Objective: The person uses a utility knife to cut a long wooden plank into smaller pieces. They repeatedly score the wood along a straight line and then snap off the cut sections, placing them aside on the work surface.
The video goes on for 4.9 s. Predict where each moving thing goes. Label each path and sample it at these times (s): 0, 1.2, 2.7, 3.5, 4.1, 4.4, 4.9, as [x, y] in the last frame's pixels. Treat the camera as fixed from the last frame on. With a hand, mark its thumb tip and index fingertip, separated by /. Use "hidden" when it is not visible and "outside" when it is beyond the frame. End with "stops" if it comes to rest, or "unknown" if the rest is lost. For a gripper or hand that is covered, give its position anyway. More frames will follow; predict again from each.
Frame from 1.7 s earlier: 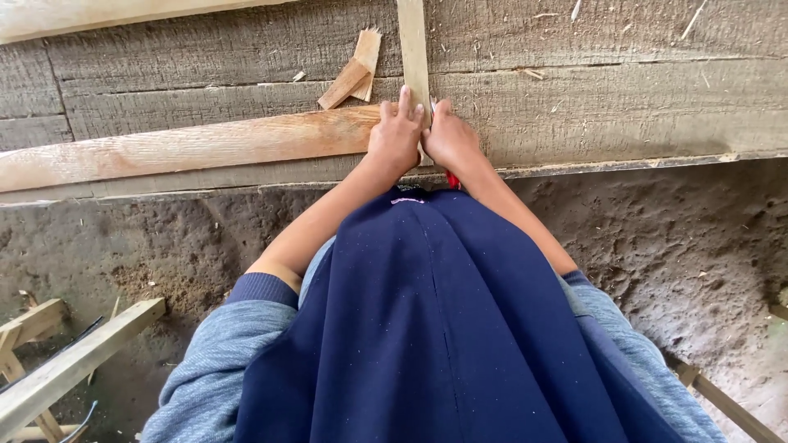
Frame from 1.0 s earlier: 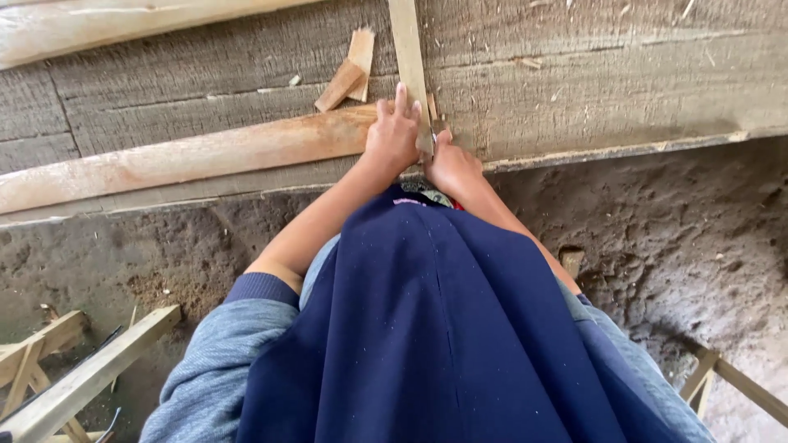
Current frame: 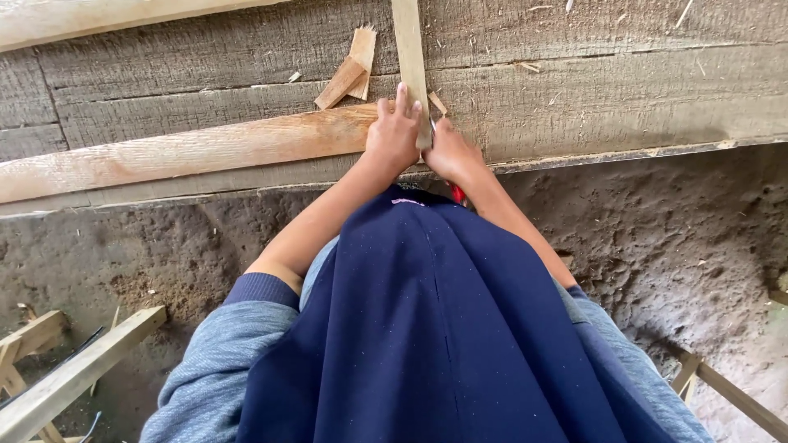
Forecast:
red utility knife: [453, 186] [512, 109] [523, 60] [387, 132] [380, 143] [387, 132] [392, 136]
long pinkish wood plank: [191, 151] [219, 152] [238, 152] [182, 164] [180, 186] [175, 183] [166, 186]
left hand: [414, 149]/[415, 106] [416, 117]/[414, 106] [459, 138]/[471, 125] [347, 131]/[331, 111] [325, 151]/[329, 138] [339, 149]/[333, 141] [344, 166]/[329, 146]
right hand: [425, 148]/[441, 133] [483, 110]/[486, 98] [529, 89]/[544, 48] [398, 144]/[401, 125] [392, 169]/[393, 143] [391, 164]/[396, 134] [390, 165]/[397, 136]

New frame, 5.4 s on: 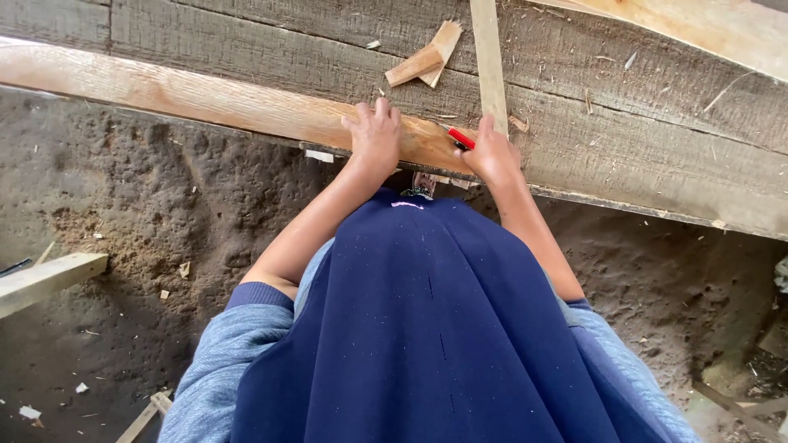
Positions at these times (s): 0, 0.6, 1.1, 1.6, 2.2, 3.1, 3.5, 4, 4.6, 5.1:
red utility knife: [462, 138] [466, 138] [477, 128] [508, 76] [502, 67] [499, 70] [528, 75] [597, 72] [633, 3] outside
narrow wooden straightedge: [489, 64] [489, 64] [489, 51] [509, 25] [515, 6] outside [518, 0] outside [566, 96] [566, 96]
long pinkish wood plank: [234, 105] [246, 105] [254, 108] [250, 112] [236, 109] [277, 133] stops
long orange-streaked wood plank: [659, 18] [659, 18] [659, 18] [659, 18] [659, 18] [659, 18] [659, 18] [659, 18] outside outside
small wood sliver: [518, 123] [518, 123] [518, 123] [518, 123] [518, 123] [478, 73] [442, 50] stops
left hand: [395, 138]/[389, 122] [415, 124]/[409, 120] [421, 127]/[412, 122] [415, 144]/[412, 119] [425, 120]/[414, 104] [427, 56]/[423, 4] [484, 82]/[493, 49] [532, 62]/[507, 16] [543, 71]/[576, 37] [560, 37]/[555, 30]
right hand: [450, 156]/[478, 137] [453, 156]/[479, 136] [475, 141]/[483, 133] [516, 93]/[540, 46] [514, 81]/[518, 64] [496, 74]/[498, 80] [519, 93]/[547, 55] [590, 85]/[599, 67] [627, 24]/outside outside

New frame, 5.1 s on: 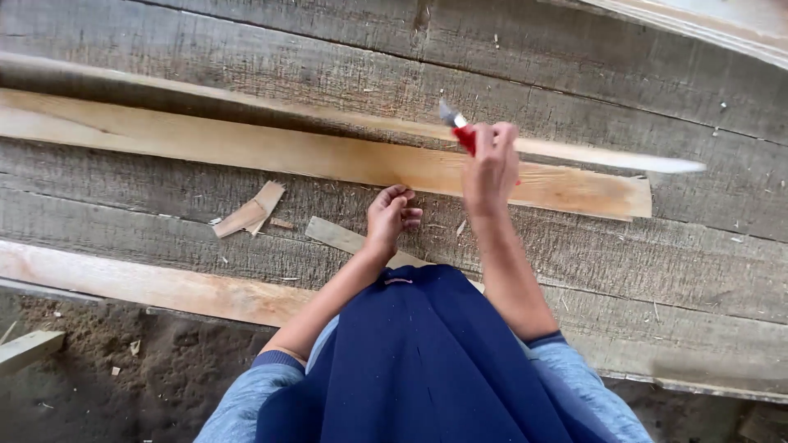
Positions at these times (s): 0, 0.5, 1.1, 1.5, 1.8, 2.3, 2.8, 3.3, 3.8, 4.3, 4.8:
red utility knife: [467, 138] [421, 168] [416, 232] [412, 253] [410, 256] [422, 257] [585, 272] [555, 287] [551, 286] [553, 294] [593, 300]
narrow wooden straightedge: [382, 250] [382, 250] [382, 250] [382, 250] [382, 250] [399, 246] [611, 249] [571, 259] [566, 243] [567, 244] [572, 252]
long orange-streaked wood plank: [357, 121] [410, 137] stops
long pale yellow wood plank: [320, 155] [327, 155] [321, 193] [301, 201] [303, 199] [316, 177] [338, 176] [405, 220] [419, 220] [430, 223] [437, 226]
left hand: [403, 199]/[404, 188] [398, 198]/[391, 188] [364, 219]/[363, 219] [358, 226]/[356, 222] [375, 235]/[372, 232] [371, 213]/[364, 212] [387, 208]/[384, 205] [495, 257]/[491, 266] [533, 267]/[572, 248] [544, 281]/[574, 248] [564, 289]/[579, 250]
right hand: [476, 142]/[474, 138] [428, 192]/[429, 149] [419, 252]/[422, 202] [416, 271]/[424, 223] [428, 262]/[427, 241] [423, 274]/[431, 262] [571, 269]/[576, 266] [544, 288]/[591, 270] [534, 293]/[580, 266] [546, 300]/[571, 273] [575, 298]/[580, 300]

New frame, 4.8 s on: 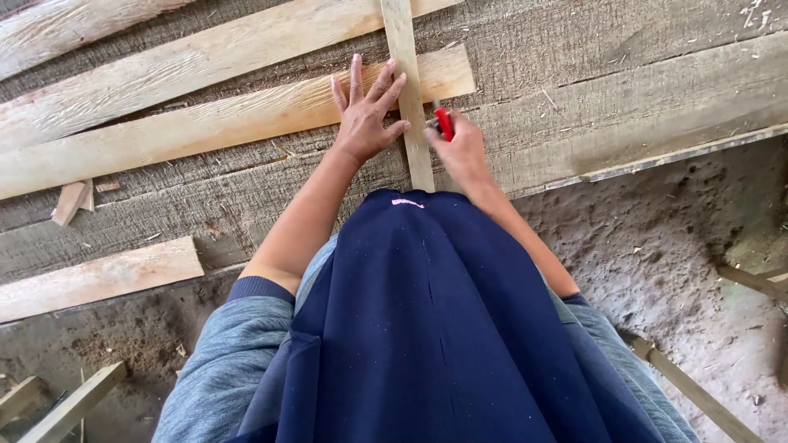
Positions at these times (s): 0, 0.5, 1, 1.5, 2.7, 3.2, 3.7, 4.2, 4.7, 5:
red utility knife: [445, 123] [410, 122] [410, 127] [406, 142] [446, 96] [460, 92] [442, 97] [437, 97] [419, 93] [418, 94]
narrow wooden straightedge: [408, 80] [403, 68] [402, 56] [389, 62] [397, 70] [397, 68] [398, 70] [398, 68] [395, 56] [395, 58]
left hand: [410, 126]/[405, 74] [402, 122]/[382, 58] [381, 110]/[391, 66] [384, 107]/[382, 62] [409, 124]/[394, 65] [409, 123]/[394, 64] [410, 124]/[395, 63] [411, 124]/[396, 63] [409, 119]/[400, 64] [409, 117]/[400, 66]
right hand: [423, 130]/[433, 130] [399, 132]/[427, 109] [395, 134]/[416, 107] [401, 149]/[411, 120] [429, 92]/[440, 92] [444, 89]/[454, 92] [428, 97]/[443, 84] [423, 98]/[440, 88] [408, 91]/[425, 75] [409, 93]/[423, 76]

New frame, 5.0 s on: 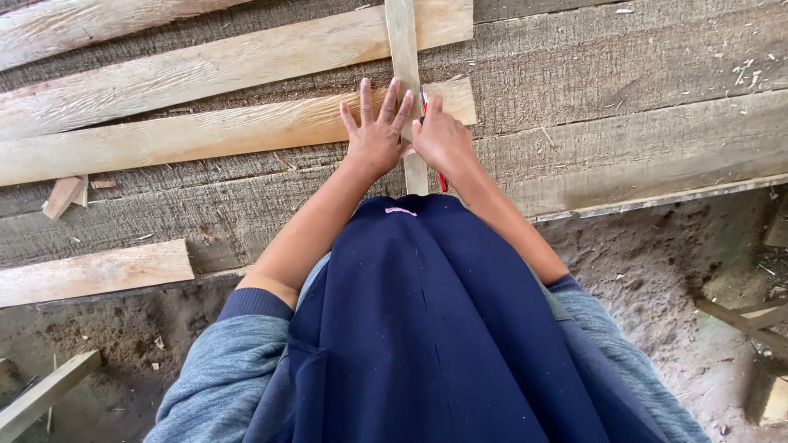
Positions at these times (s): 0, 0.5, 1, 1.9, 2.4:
red utility knife: [426, 123] [433, 173] [427, 122] [433, 169] [429, 121]
right hand: [417, 122]/[432, 107] [422, 169]/[432, 164] [420, 122]/[435, 106] [420, 163]/[434, 157] [417, 124]/[433, 111]

